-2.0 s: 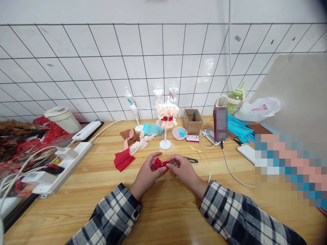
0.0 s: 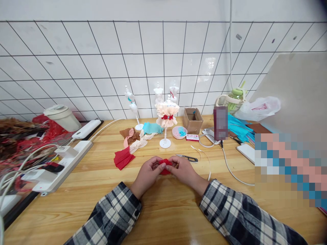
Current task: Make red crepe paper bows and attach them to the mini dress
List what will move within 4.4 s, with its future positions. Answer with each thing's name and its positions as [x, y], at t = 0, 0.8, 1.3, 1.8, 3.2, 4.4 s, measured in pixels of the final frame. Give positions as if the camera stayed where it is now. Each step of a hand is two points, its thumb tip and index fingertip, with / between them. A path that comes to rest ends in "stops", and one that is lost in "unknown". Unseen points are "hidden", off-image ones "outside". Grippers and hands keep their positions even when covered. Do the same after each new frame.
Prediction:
red crepe paper bow: [165, 165] [164, 162] [165, 163] [164, 162] [175, 166] [158, 135]
mini mannequin with cream paper dress: [167, 118] [167, 118] [167, 118] [167, 118] [167, 118] [157, 135]
left hand: [167, 165]/[165, 164] [165, 163]/[166, 164] [155, 155]/[160, 162] [166, 165]/[168, 164] [162, 146]/[160, 141] [159, 152]/[165, 158]
right hand: [165, 166]/[166, 166] [170, 159]/[170, 151] [168, 166]/[168, 165] [166, 165]/[167, 161] [177, 165]/[174, 165] [163, 136]/[168, 132]

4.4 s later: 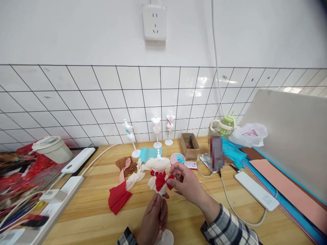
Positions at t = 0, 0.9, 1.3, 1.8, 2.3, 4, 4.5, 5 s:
red crepe paper bow: [160, 180] [170, 175] [176, 171] [177, 176] [177, 180] [179, 181] [160, 156] [162, 166]
mini mannequin with cream paper dress: [158, 176] [168, 180] [170, 181] [171, 183] [173, 184] [170, 181] [159, 151] [165, 168]
left hand: [161, 196]/[167, 200] [167, 202]/[174, 207] [168, 202]/[176, 208] [169, 205]/[176, 210] [171, 207]/[177, 211] [167, 205]/[174, 209] [159, 159]/[161, 164] [165, 185]/[170, 189]
right hand: [166, 182]/[171, 175] [176, 173]/[181, 166] [181, 171]/[186, 165] [184, 174]/[184, 167] [186, 178]/[183, 178] [209, 180]/[206, 163] [188, 198]/[179, 192] [192, 187]/[191, 174]

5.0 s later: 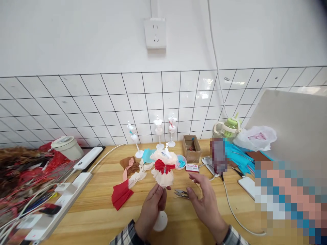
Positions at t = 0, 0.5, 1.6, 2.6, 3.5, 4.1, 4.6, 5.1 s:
red crepe paper bow: [161, 166] [167, 181] [169, 187] [166, 151] [167, 154] stops
mini mannequin with cream paper dress: [163, 168] [165, 178] [166, 183] [159, 150] stops
black thread snips: [182, 194] [182, 194] [182, 194] [182, 194] [182, 194] [177, 192] [174, 198] [172, 205]
left hand: [163, 184]/[169, 189] [164, 196]/[166, 206] [165, 201]/[168, 207] [164, 159]/[164, 163] [158, 195]/[159, 191] [173, 204]/[177, 198] [175, 204]/[179, 205] [170, 193]/[172, 195]
right hand: [189, 187]/[189, 175] [174, 184]/[173, 169] [174, 184]/[172, 178] [202, 218]/[192, 215] [199, 202]/[194, 195] [180, 198]/[177, 198] [180, 202]/[176, 202] [178, 203]/[175, 204]

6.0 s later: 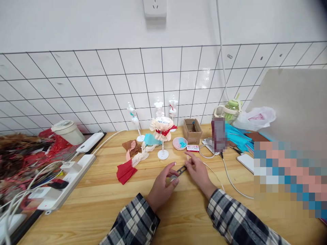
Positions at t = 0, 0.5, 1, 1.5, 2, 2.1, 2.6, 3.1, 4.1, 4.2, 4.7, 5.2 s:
thin white tape strip: [214, 173] hidden hidden hidden [202, 161] [202, 162] [206, 169] stops
left hand: [177, 178]/[175, 163] [177, 176]/[175, 164] [177, 175]/[175, 163] [178, 176]/[176, 163] [176, 175]/[174, 163] [176, 175]/[174, 163] [169, 170]/[171, 161] [169, 172]/[177, 167] [170, 172]/[172, 172] [170, 172]/[173, 172] [171, 174]/[174, 176] [173, 173]/[175, 175]
right hand: [188, 162]/[186, 152] [192, 158]/[189, 158] [192, 157]/[189, 152] [189, 157]/[194, 155] [199, 148]/[203, 152] [199, 146]/[203, 150] [187, 159]/[187, 154] [179, 169]/[177, 167] [174, 174]/[171, 172] [174, 174]/[172, 172] [175, 174]/[174, 175] [179, 168]/[179, 171]

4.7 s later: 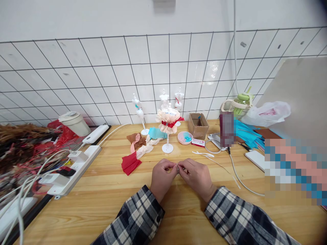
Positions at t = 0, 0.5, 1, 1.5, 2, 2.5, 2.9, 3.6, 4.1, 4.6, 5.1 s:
left hand: [176, 166]/[178, 169] [178, 165]/[180, 168] [176, 165]/[178, 168] [175, 163]/[177, 164] [171, 161]/[173, 158] [173, 165]/[174, 159] [174, 165]/[176, 163] [177, 167]/[177, 165] [175, 166]/[176, 165] stops
right hand: [180, 167]/[178, 167] [185, 160]/[185, 164] [200, 123]/[200, 128] [200, 120]/[199, 119] [201, 138]/[195, 134] [186, 154]/[182, 148] [177, 165]/[175, 159] [180, 160]/[178, 162] [202, 118]/[200, 117] [182, 153]/[178, 151] [176, 164]/[175, 164]

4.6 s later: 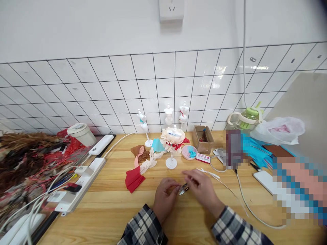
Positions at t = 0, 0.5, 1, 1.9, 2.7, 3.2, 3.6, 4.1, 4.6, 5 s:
red crepe paper bow: [180, 144] [180, 144] [180, 144] [184, 165] [182, 169] [183, 172] [184, 175] [189, 190] [196, 197] [193, 188]
mini mannequin with cream paper dress: [173, 140] [173, 140] [173, 140] [173, 157] [173, 157] [175, 162] [177, 167] [179, 177] [182, 184] [179, 179]
left hand: [179, 187]/[180, 187] [180, 188]/[181, 188] [180, 188]/[180, 181] [173, 175]/[175, 179] [174, 175]/[177, 175] unknown
right hand: [187, 176]/[183, 172] [181, 188]/[180, 186] [184, 188]/[181, 189] [203, 181]/[202, 171] [187, 164]/[180, 164] [191, 175]/[181, 172] [199, 176]/[187, 176] [202, 180]/[193, 186] [206, 187]/[192, 184] [201, 207]/[189, 176]

